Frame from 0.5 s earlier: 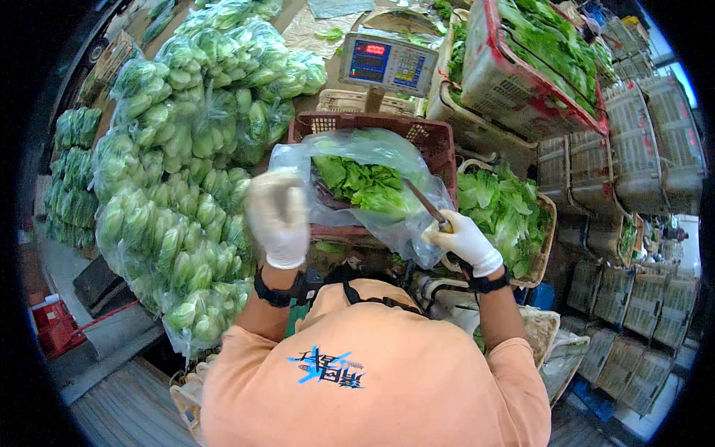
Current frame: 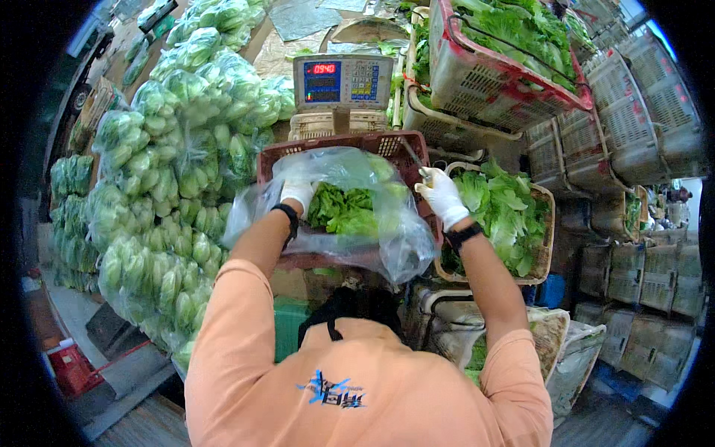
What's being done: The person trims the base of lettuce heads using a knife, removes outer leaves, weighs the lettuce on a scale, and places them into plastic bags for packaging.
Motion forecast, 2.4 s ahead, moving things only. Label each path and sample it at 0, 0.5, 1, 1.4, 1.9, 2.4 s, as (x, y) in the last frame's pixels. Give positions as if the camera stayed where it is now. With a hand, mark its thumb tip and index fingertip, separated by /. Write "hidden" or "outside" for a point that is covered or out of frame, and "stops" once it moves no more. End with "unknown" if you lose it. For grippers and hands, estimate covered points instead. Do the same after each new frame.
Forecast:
small knife: (417, 161) (392, 164) (410, 161) (373, 164) (365, 166) (388, 171)
clear plastic bag of lettuce: (344, 207) (336, 220) (340, 220) (340, 214) (335, 220) (335, 213)
left hand: (312, 185)/(309, 177) (327, 175)/(326, 170) (333, 168)/(331, 163) (321, 186)/(323, 173) (308, 184)/(313, 170) (312, 186)/(309, 166)
right hand: (414, 186)/(420, 174) (389, 172)/(399, 168) (412, 181)/(420, 180) (383, 187)/(390, 172) (374, 189)/(379, 164) (386, 181)/(395, 164)

